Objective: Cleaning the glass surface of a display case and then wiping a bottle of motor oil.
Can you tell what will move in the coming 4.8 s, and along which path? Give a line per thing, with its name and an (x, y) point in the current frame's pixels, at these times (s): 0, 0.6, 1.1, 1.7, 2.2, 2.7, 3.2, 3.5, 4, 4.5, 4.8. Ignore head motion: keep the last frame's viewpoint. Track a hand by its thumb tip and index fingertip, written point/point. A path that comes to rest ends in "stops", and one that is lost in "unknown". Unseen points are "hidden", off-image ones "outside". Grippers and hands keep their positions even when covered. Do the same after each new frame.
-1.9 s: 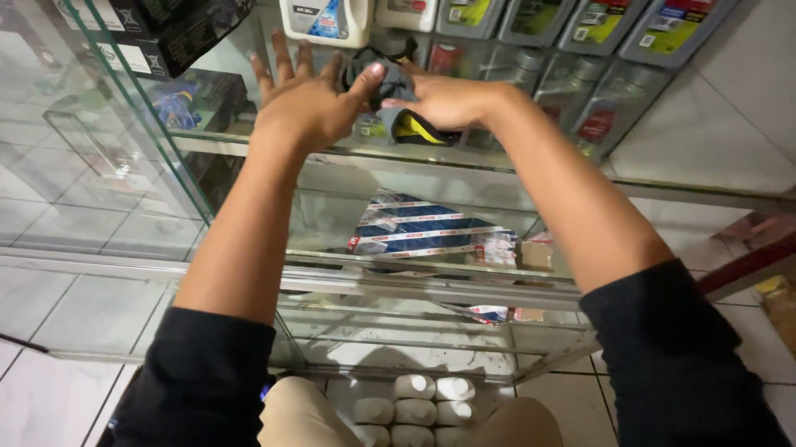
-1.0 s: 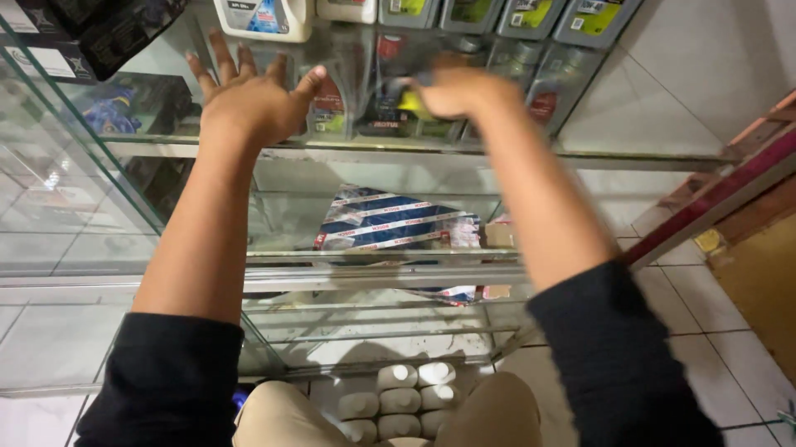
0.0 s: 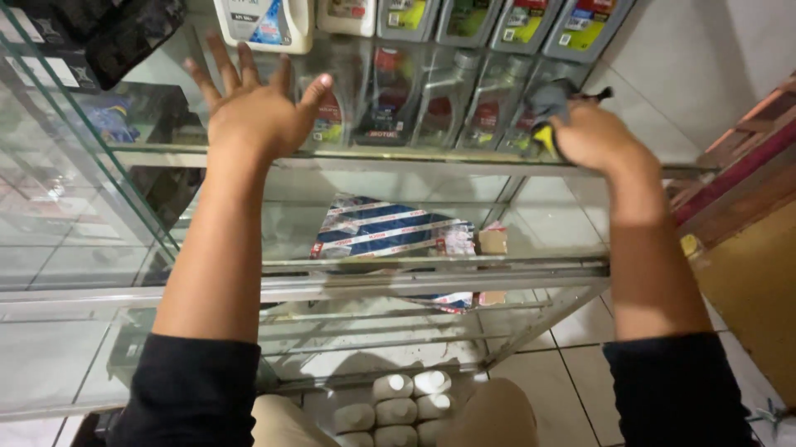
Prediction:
gray and yellow cleaning cloth: (553, 112) (398, 99) (468, 115) (380, 117) (379, 78) (335, 75) (434, 96) (417, 115) (547, 89) (615, 102) (521, 112)
left hand: (326, 83)/(284, 53) (316, 81)/(276, 60) (316, 82)/(276, 63) (313, 82)/(270, 59) (306, 66)/(261, 48) (301, 70)/(258, 49) (322, 86)/(265, 51) (394, 74)/(372, 73) (418, 85)/(371, 69) (429, 81)/(380, 66) (436, 80)/(393, 60)
right hand: (550, 122)/(561, 116) (381, 103)/(422, 73) (465, 119)/(476, 101) (393, 130)/(392, 85) (350, 93)/(374, 77) (340, 83)/(350, 67) (443, 108)/(451, 104) (414, 122)/(393, 87) (533, 82)/(543, 70) (602, 106)/(620, 108) (509, 117)/(515, 98)

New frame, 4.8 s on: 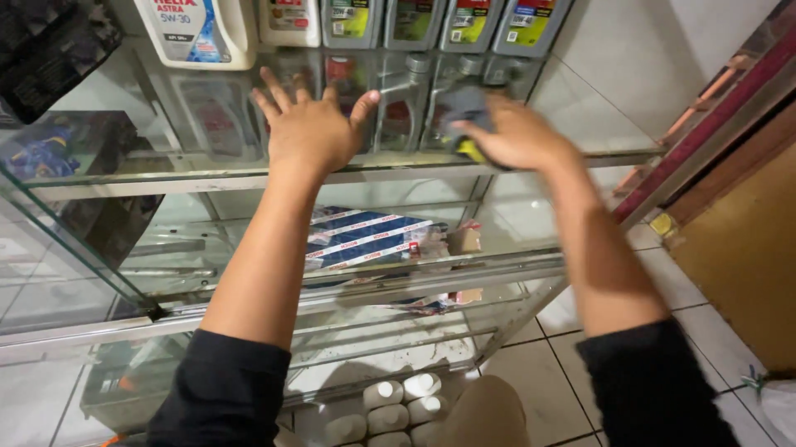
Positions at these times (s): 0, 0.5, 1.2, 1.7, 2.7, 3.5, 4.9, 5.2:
gray and yellow cleaning cloth: (469, 119) (421, 103) (571, 120) (398, 121) (508, 130) (577, 102) (506, 97) (375, 122)
left hand: (374, 96)/(332, 77) (369, 96)/(327, 78) (382, 100)/(334, 73) (378, 102)/(335, 76) (376, 100)/(331, 79) (377, 107)/(322, 77) (86, 89)/(53, 58) unknown
right hand: (456, 126)/(462, 105) (406, 109)/(410, 84) (557, 124)/(567, 118) (390, 129)/(421, 100) (504, 138)/(516, 115) (561, 108)/(569, 99) (480, 101)/(514, 95) (358, 124)/(395, 109)

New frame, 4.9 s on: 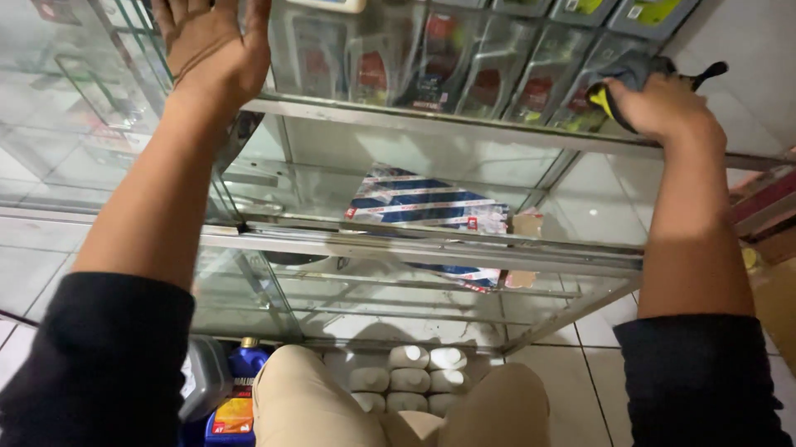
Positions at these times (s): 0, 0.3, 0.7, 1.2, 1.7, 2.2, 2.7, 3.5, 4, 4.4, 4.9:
gray and yellow cleaning cloth: (632, 84) (496, 85) (284, 82) (437, 74) (608, 97) (472, 88) (600, 85) (614, 119) (589, 214) (451, 349) (445, 354)
right hand: (605, 83)/(639, 84) (482, 83)/(517, 76) (274, 87)/(259, 40) (438, 71)/(443, 62) (607, 100)/(617, 99) (469, 96)/(477, 51) (574, 69)/(578, 66) (614, 124)/(628, 108) (583, 250)/(619, 215) (461, 363)/(480, 331) (451, 348)/(454, 332)

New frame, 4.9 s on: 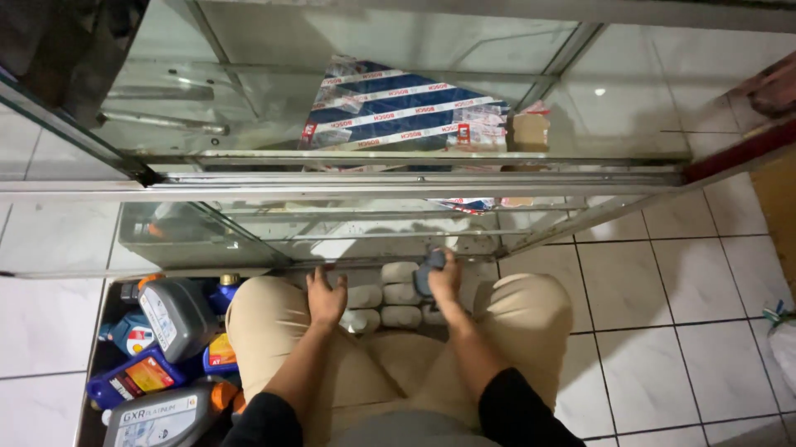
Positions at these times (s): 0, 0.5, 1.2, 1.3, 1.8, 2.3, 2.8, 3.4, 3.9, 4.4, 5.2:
gray and yellow cleaning cloth: (429, 273) (452, 294) (428, 299) (426, 298) (428, 296) (470, 277) (485, 282) (387, 347) (382, 334) (384, 318) (408, 290)
white Shell Helix oil bottle: (400, 317) (400, 317) (391, 314) (389, 312) (392, 308) (405, 282) (404, 308) (416, 290) (413, 284) (398, 284) (389, 310)
left hand: (342, 276)/(329, 265) (331, 274)/(327, 270) (340, 276)/(335, 271) (342, 274)/(338, 271) (346, 275)/(342, 273) (360, 279)/(359, 273) (384, 335)/(395, 298) (391, 383)/(387, 318) (388, 391)/(385, 313) (379, 371)/(377, 302) (386, 368)/(378, 296)
right hand: (435, 267)/(438, 250) (408, 299)/(417, 293) (394, 316)/(392, 314) (394, 316)/(392, 313) (391, 309)/(393, 307) (423, 288)/(419, 262) (468, 263)/(467, 239) (385, 387)/(363, 340) (372, 379)/(358, 331) (369, 349)/(366, 307) (397, 332)/(393, 294)

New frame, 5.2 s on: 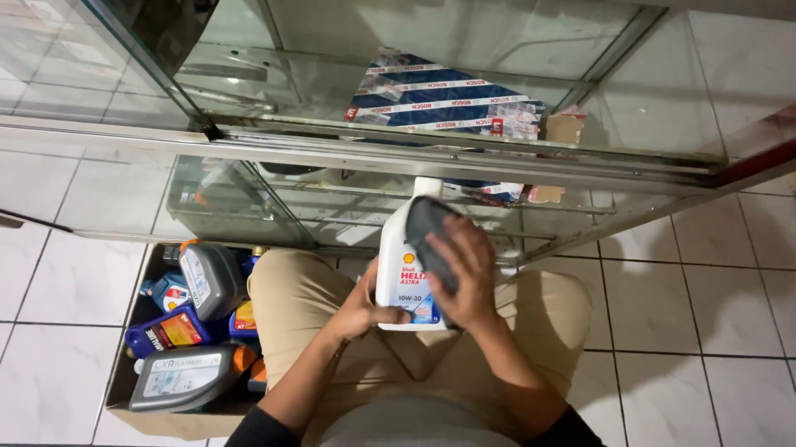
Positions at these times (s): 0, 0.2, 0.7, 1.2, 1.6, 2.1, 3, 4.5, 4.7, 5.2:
gray and yellow cleaning cloth: (435, 242) (466, 250) (482, 259) (446, 233) (457, 240) (455, 224) (437, 276) (450, 249) (428, 283) (420, 244)
white Shell Helix oil bottle: (414, 263) (422, 262) (433, 264) (423, 267) (436, 290) (434, 269) (428, 237) (423, 258) (435, 242) (447, 240)
left hand: (405, 321)/(403, 254) (409, 321)/(409, 254) (414, 332)/(417, 259) (412, 333)/(414, 256) (418, 338)/(427, 284) (418, 331)/(424, 262) (399, 317)/(401, 228) (408, 328)/(411, 248) (406, 326)/(405, 255) (403, 309)/(415, 275)
right hand: (420, 281)/(421, 244) (465, 262)/(476, 233) (479, 257)/(491, 227) (434, 264)/(442, 220) (416, 258)/(421, 224) (425, 263)/(432, 218) (437, 335)/(430, 286) (440, 289)/(451, 238) (415, 324)/(411, 271) (363, 287)/(374, 247)

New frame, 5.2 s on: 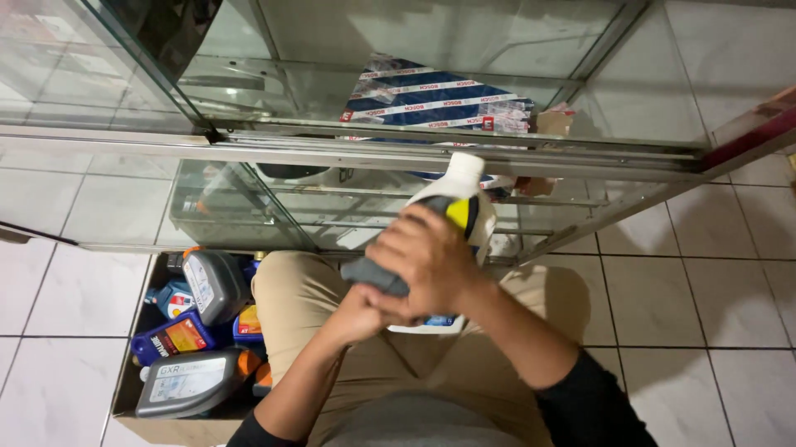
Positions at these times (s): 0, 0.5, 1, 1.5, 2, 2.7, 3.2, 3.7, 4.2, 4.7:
gray and yellow cleaning cloth: (417, 242) (467, 209) (487, 201) (475, 238) (425, 210) (467, 286) (501, 272) (474, 284) (514, 243) (414, 245)
white Shell Helix oil bottle: (445, 242) (420, 231) (423, 231) (409, 200) (425, 233) (414, 242) (436, 270) (418, 302) (388, 262) (400, 264)
left hand: (404, 310)/(415, 277) (406, 304)/(402, 215) (405, 308)/(404, 218) (392, 280)/(389, 200) (408, 297)/(402, 228) (400, 317)/(391, 231) (430, 342)/(400, 245) (406, 327)/(402, 282) (352, 263)/(354, 243) (393, 296)/(394, 274)
right hand: (364, 283)/(373, 246) (448, 234)/(471, 188) (486, 194)/(491, 158) (487, 235)/(475, 204) (401, 245)/(422, 183) (456, 296)/(459, 265) (470, 300)/(471, 256) (458, 326)/(450, 257) (489, 255)/(510, 225) (389, 278)/(403, 222)

